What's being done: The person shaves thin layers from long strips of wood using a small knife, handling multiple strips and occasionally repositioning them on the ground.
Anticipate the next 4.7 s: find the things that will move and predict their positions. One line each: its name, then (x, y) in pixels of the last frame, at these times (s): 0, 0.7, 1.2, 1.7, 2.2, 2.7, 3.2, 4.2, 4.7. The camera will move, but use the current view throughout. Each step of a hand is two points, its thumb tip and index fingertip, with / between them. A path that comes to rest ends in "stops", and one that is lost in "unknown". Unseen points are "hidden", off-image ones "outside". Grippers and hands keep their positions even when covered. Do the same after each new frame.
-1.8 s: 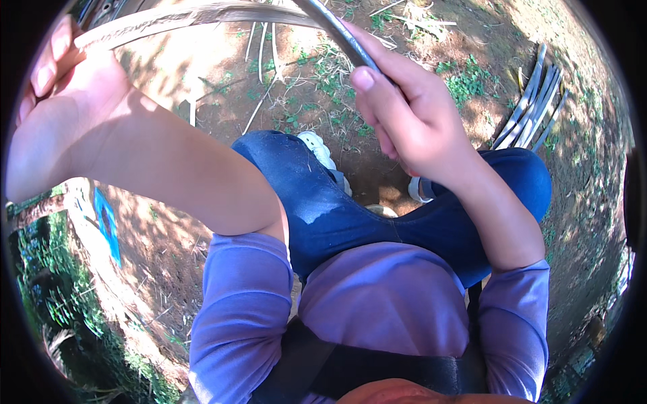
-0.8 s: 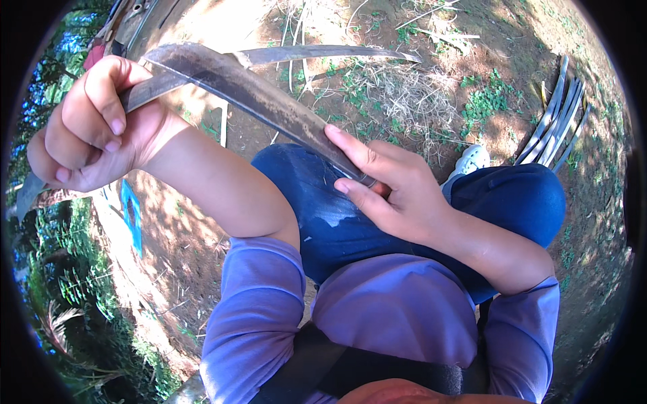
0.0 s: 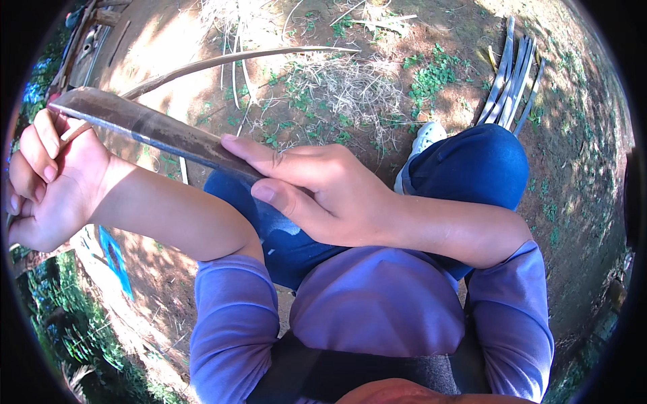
long bamboo strip: (136, 92) (132, 97) (129, 100) (103, 99) (127, 92) (180, 35) (163, 44) (162, 18) (144, 39)
knife with orange-red handle: (197, 146) (297, 60) (361, 82) (290, 68) (362, 75) (352, 76) (347, 71) (289, 72) (295, 65)
right hand: (260, 194)/(234, 142) (306, 76)/(309, 100) (358, 77)/(356, 80) (301, 88)/(293, 75) (363, 86)/(361, 84) (350, 90)/(356, 74) (340, 83)/(349, 67) (297, 99)/(291, 72) (307, 86)/(303, 65)

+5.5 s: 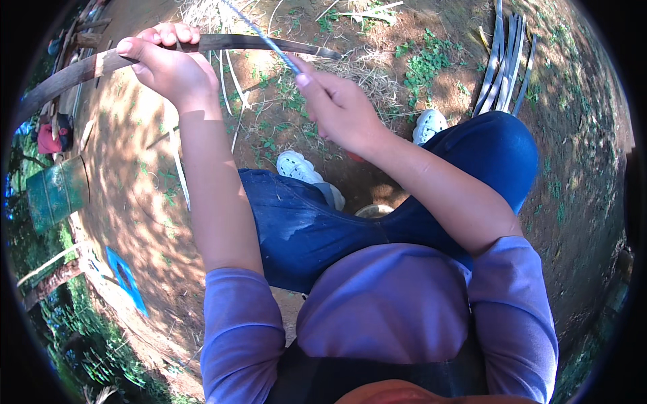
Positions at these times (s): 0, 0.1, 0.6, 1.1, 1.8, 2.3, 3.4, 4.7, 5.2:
long bamboo strip: (113, 60) (115, 62) (202, 43) (199, 46) (200, 46) (196, 50) (179, 61) (180, 65) (181, 48)
knife with orange-red handle: (286, 61) (261, 63) (358, 85) (358, 83) (341, 74) (316, 67) (310, 64) (351, 81) (279, 52)
left hand: (111, 53)/(157, 39) (112, 52)/(157, 41) (107, 52)/(154, 42) (106, 59)/(148, 46) (103, 57)/(149, 46) (102, 64)/(145, 52) (95, 82)/(132, 71) (92, 95)/(133, 79) (89, 73)/(131, 51)
right hand: (304, 79)/(295, 65) (284, 85)/(275, 63) (358, 92)/(358, 90) (350, 87)/(348, 91) (338, 80)/(334, 83) (323, 78)/(319, 71) (316, 75)/(312, 68) (344, 86)/(345, 83) (292, 67)/(286, 68)

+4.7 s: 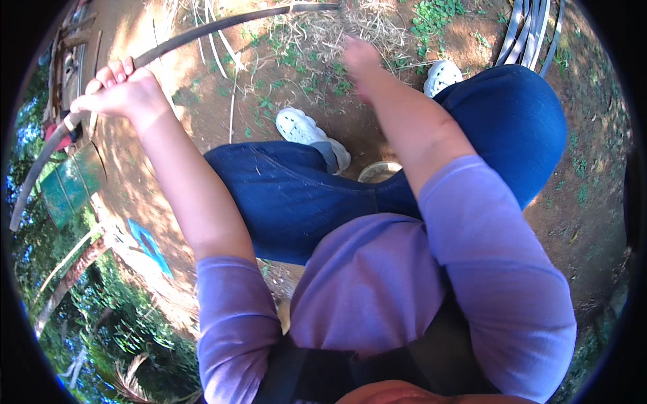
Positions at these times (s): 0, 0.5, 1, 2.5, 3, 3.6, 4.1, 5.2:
long bamboo strip: (144, 60) (139, 45) (143, 58) (140, 31) (135, 29) (138, 28) stops
knife with orange-red handle: (347, 32) (250, 16) (318, 31) (354, 35) (228, 20) (354, 39) (246, 15) (295, 17)
left hand: (68, 121)/(100, 91) (58, 106)/(91, 68) (66, 120)/(98, 91) (58, 74)/(89, 56) (58, 92)/(87, 53) (63, 93)/(91, 55) (60, 86)/(89, 48) (57, 96)/(86, 53)
right hand: (338, 39)/(341, 35) (265, 29)/(263, 30) (319, 49)/(322, 40) (353, 44)/(351, 54) (238, 41)/(241, 27) (347, 46)/(348, 46) (246, 34)/(249, 44) (302, 37)/(300, 39)

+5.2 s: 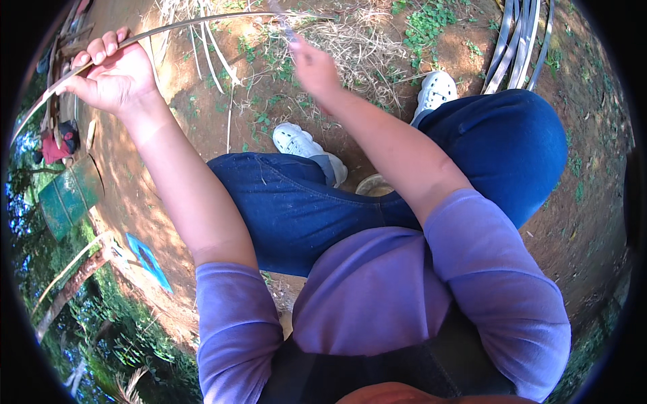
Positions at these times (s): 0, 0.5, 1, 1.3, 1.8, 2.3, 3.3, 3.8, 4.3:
long bamboo strip: (136, 38) (139, 35) (137, 33) (136, 38) (136, 38) (134, 40) (144, 34) (159, 57) (151, 54)
knife with orange-red handle: (289, 32) (275, 27) (321, 36) (304, 32) (267, 30) (306, 32) (342, 49) (332, 34) outside
left hand: (56, 110)/(85, 68) (48, 112)/(78, 68) (45, 109)/(75, 64) (49, 104)/(78, 69) (49, 109)/(78, 71) (46, 108)/(75, 74) (51, 106)/(79, 75) (67, 156)/(92, 121) (120, 119)/(139, 82)
right hand: (297, 52)/(294, 54) (286, 44)/(282, 50) (321, 42)/(317, 60) (298, 40)/(297, 35) (278, 44)/(278, 36) (307, 44)/(306, 43) (342, 56)/(341, 57) (317, 22)/(316, 33) outside

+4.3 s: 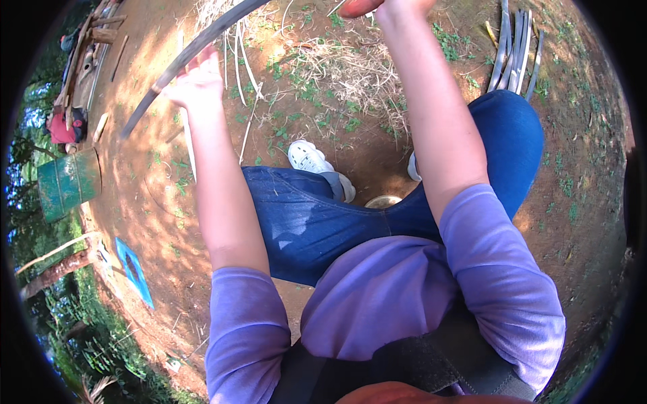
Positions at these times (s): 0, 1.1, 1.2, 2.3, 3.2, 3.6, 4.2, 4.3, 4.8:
long bamboo strip: (217, 28) (218, 30) (218, 31) (222, 9) (209, 13) (203, 18) (206, 13) (208, 15) outside
knife with orange-red handle: (359, 7) (356, 55) (353, 62) (368, 95) (365, 89) (310, 47) (371, 96) (366, 80) outside
left hand: (156, 89)/(184, 60) (182, 8)/(175, 2) (179, 6)/(172, 0) outside (187, 5)/(176, 2) (181, 10)/(172, 4) (183, 5)/outside (186, 5)/outside outside
right hand: outside (348, 3)/(339, 38) (350, 16)/(341, 54) (364, 99)/(362, 102) (368, 95)/(364, 96) (316, 59)/(309, 54) (365, 102)/(365, 106) (350, 80)/(354, 82) (328, 28)/outside

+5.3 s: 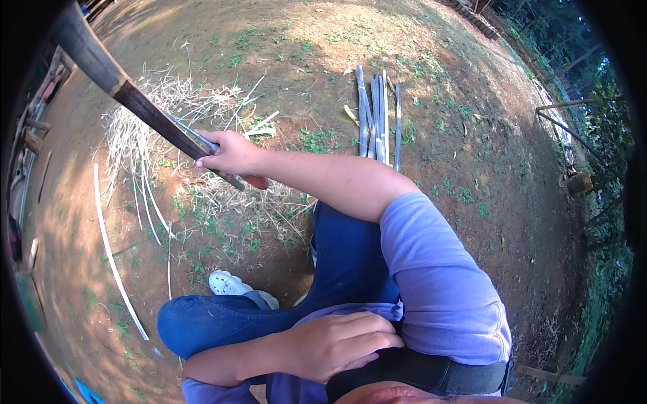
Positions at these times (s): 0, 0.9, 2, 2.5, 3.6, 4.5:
long bamboo strip: (131, 96) (143, 78) (148, 81) (86, 193) (82, 272) (74, 244)
knife with orange-red handle: (205, 142) (209, 141) (217, 138) (204, 166) (172, 256) (198, 225)
left hand: (366, 363)/(396, 339) (373, 390)/(421, 371) (181, 212)/(109, 158) (87, 193)/(68, 169) (61, 299)/(89, 267) (41, 263)/(70, 237)
right hand: (200, 167)/(194, 129) (203, 158)/(198, 121) (208, 161)/(206, 128) (193, 194)/(190, 159) (198, 276)/(189, 270) (211, 239)/(204, 245)

